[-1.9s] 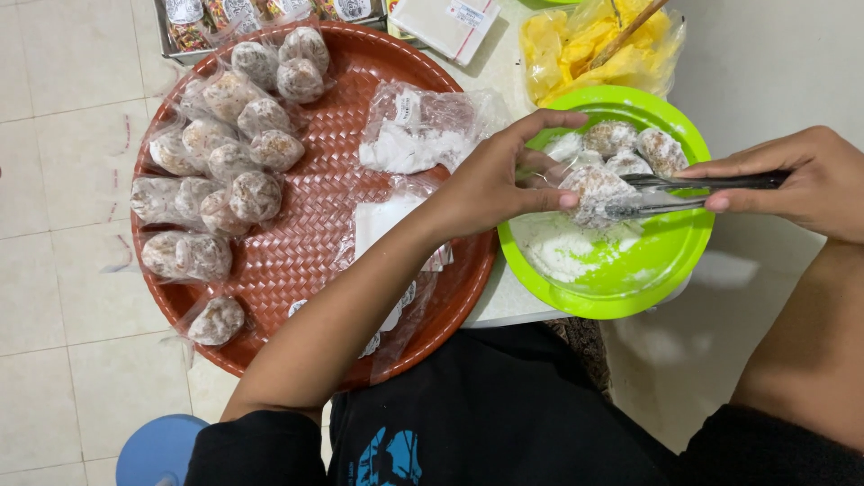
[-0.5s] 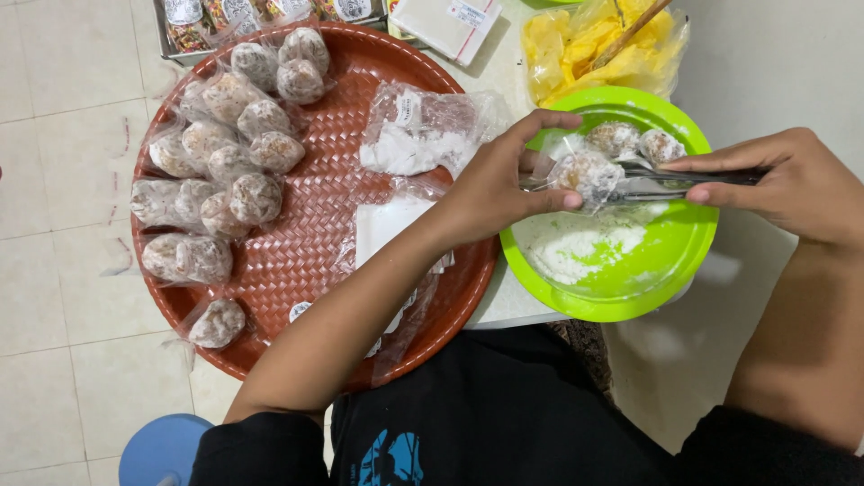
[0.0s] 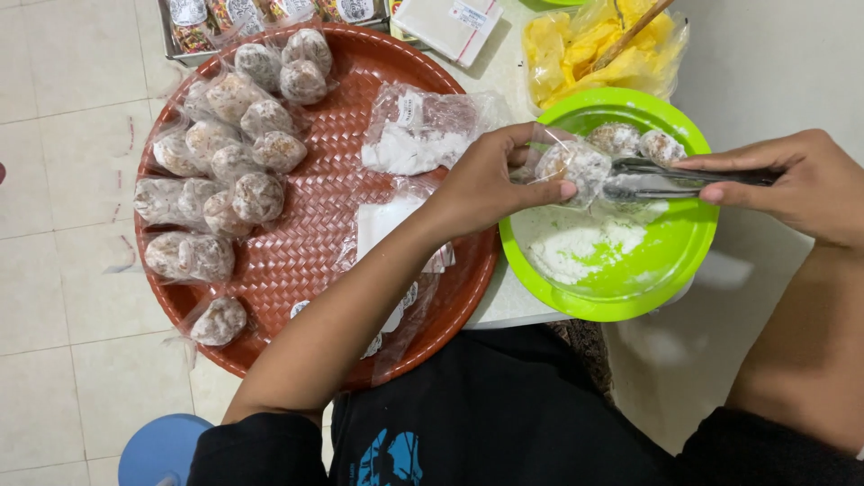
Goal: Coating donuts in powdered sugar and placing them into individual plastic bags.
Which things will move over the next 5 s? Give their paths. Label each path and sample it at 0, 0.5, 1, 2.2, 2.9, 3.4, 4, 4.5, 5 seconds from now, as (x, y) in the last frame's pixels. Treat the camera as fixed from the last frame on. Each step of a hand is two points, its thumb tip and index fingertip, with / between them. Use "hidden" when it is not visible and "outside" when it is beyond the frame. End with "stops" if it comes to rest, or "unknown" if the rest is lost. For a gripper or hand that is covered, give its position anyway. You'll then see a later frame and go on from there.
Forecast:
metal tongs: (678, 178) (673, 186) (676, 187) (677, 185) (698, 205) (651, 212) (629, 250) (616, 262) (616, 262)
powdered sugar donut: (572, 167) (570, 165) (572, 163) (574, 163) (557, 160) (555, 161) (533, 163) stops
small clear plastic bag: (575, 171) (576, 170) (583, 171) (586, 170) (566, 165) (565, 166) (548, 168) stops
left hand: (571, 192)/(570, 140) (581, 196)/(582, 135) (585, 177)/(557, 162) (585, 178)/(575, 105) (567, 182)/(565, 96) (567, 183)/(566, 97) (540, 160)/(513, 105) (548, 165)/(522, 108) (549, 168)/(525, 113)
right hand: (703, 198)/(678, 163) (694, 202)/(674, 169) (696, 203)/(677, 167) (692, 203)/(675, 169) (708, 218)/(706, 184) (657, 230)/(661, 204) (622, 287)/(634, 220) (586, 198)/(590, 194) (604, 161)/(606, 167)

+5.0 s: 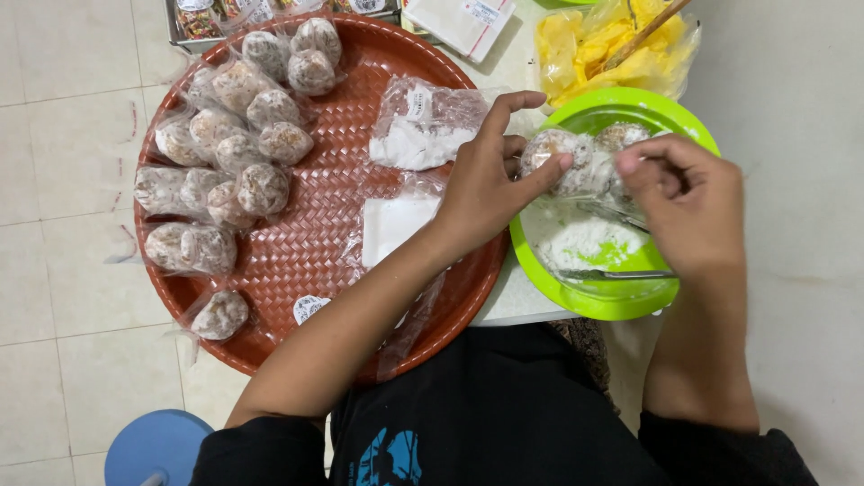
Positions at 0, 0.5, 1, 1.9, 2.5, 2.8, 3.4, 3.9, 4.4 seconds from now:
powdered sugar donut: (553, 158) (554, 156) (563, 158) (555, 138) (633, 176) (599, 185) (552, 186) (179, 236) (217, 272)
small clear plastic bag: (568, 163) (565, 160) (570, 159) (566, 135) (641, 173) (603, 183) (554, 180) (174, 235) (211, 279)
left hand: (569, 162)/(544, 107) (568, 166)/(547, 105) (576, 185)/(566, 108) (555, 162)/(538, 101) (574, 237)/(627, 185) (597, 202)/(585, 152) (544, 192)/(543, 175) (179, 252)/(129, 232) (216, 292)/(184, 264)
right hand: (620, 157)/(621, 163) (663, 129)/(665, 143) (670, 154)/(670, 151) (625, 193)/(637, 171) (630, 199)/(634, 171) (599, 208)/(621, 169) (693, 167)/(651, 162) (640, 174)/(644, 145) (635, 162)/(657, 128)

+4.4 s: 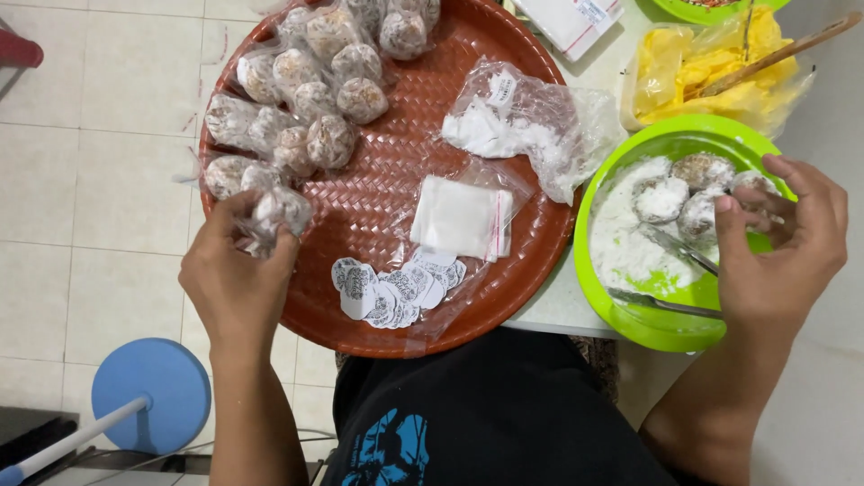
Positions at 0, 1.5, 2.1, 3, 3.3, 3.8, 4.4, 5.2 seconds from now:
powdered sugar donut: (281, 213) (311, 195) stops
small clear plastic bag: (275, 219) (308, 196) stops
small clear plastic bag: hidden (474, 219) (474, 219) (474, 201) (491, 174) (659, 185) (642, 181) (632, 192)
left hand: (278, 232)/(255, 198) (469, 210)/(450, 201) (454, 204)/(445, 169) (465, 179)/(468, 174) (463, 159)/(473, 141) (620, 194)/(631, 158) (604, 194)/(605, 152) (604, 204)/(600, 154)
right hand: (730, 193)/(767, 162) (776, 215)/(747, 183) (737, 184)/(757, 161) (741, 187)/(747, 171) (798, 189)/(773, 178) (706, 228)/(721, 158) (651, 202)/(699, 176) (636, 212)/(626, 196)

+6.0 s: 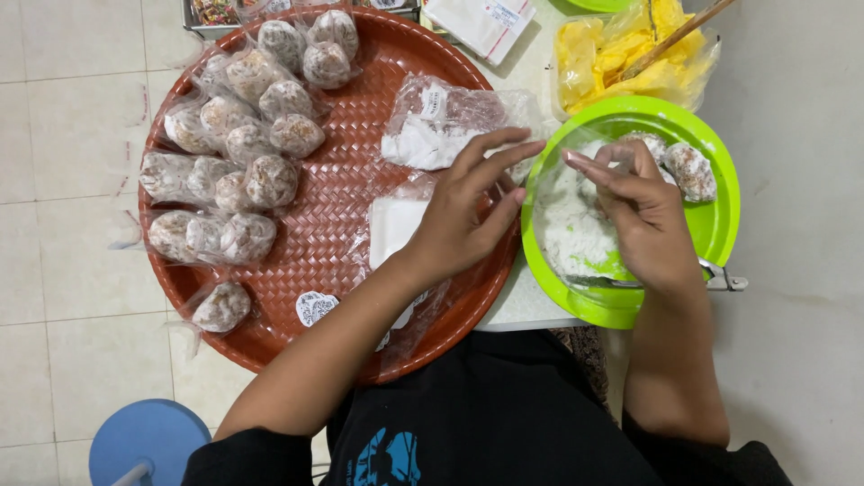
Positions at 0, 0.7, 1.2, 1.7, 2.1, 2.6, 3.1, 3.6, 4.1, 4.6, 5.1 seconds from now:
metal tongs: (637, 267) (637, 267) (637, 267) (641, 262) (667, 260) (690, 246) (694, 248) (619, 236) (617, 224) (636, 242) (618, 249)
small clear plastic bag: (556, 182) (545, 196) (543, 182) stops
powdered sugar donut: (648, 192) (648, 192) (648, 192) (648, 192) (648, 192) (648, 192) (650, 206) (555, 216) stops
left hand: (523, 190)/(540, 145) (544, 209)/(536, 180) (507, 167)/(507, 155) stops
right hand: (597, 189)/(571, 154) (569, 216)/(545, 193) (695, 200)/(710, 165) (626, 298)/(641, 227) (667, 286)/(691, 235) (675, 270)/(734, 242) (682, 273)/(729, 242) (615, 267)/(628, 211) (625, 235)/(629, 207) (644, 257)/(643, 231) (621, 272)/(612, 233)

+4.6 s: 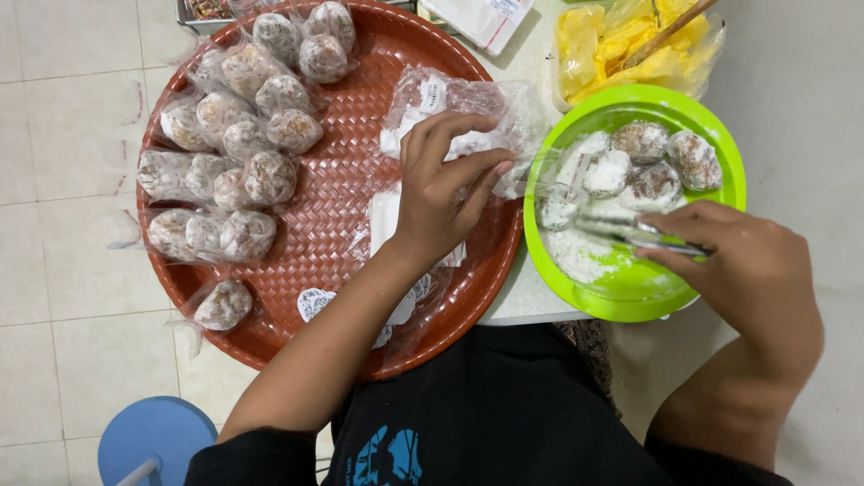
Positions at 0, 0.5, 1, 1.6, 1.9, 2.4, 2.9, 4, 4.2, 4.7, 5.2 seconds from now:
metal tongs: (640, 234) (622, 241) (632, 235) (621, 213) (643, 199) (626, 200) (617, 206) (632, 220) (622, 220) (624, 228) (633, 229)
powdered sugar donut: (556, 208) (556, 208) (556, 208) (556, 208) (556, 208) (556, 208) (557, 205) (578, 211) (560, 213) stops
right hand: (647, 248)/(646, 222) (624, 264)/(615, 225) (639, 250)/(627, 230) (622, 241)/(619, 187) (651, 209)/(645, 185) (626, 214)/(622, 185) (623, 223)/(617, 196) (631, 248)/(641, 194) (617, 249)/(626, 193) (621, 256)/(624, 202) (635, 261)/(642, 204)

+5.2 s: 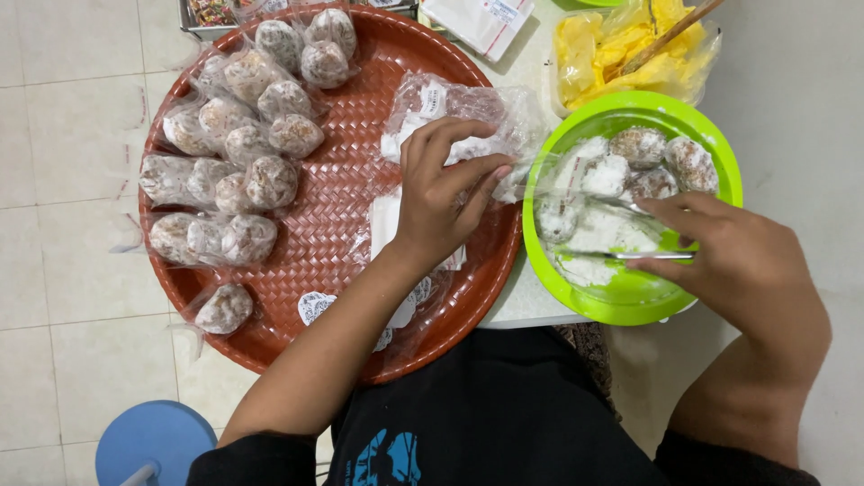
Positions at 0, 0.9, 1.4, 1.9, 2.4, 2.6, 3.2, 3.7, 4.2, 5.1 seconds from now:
metal tongs: (632, 234) (625, 232) (649, 230) (642, 219) (641, 234) (626, 242) (672, 230) (651, 271) (621, 246) (649, 212)
right hand: (634, 265)/(640, 208) (630, 259)/(632, 218) (662, 246)/(661, 218) (651, 235)/(647, 201) (646, 267)/(650, 209) (617, 266)/(624, 220) (683, 255)/(686, 211) (653, 290)/(654, 260) (620, 263)/(616, 233) (663, 220)/(661, 201)

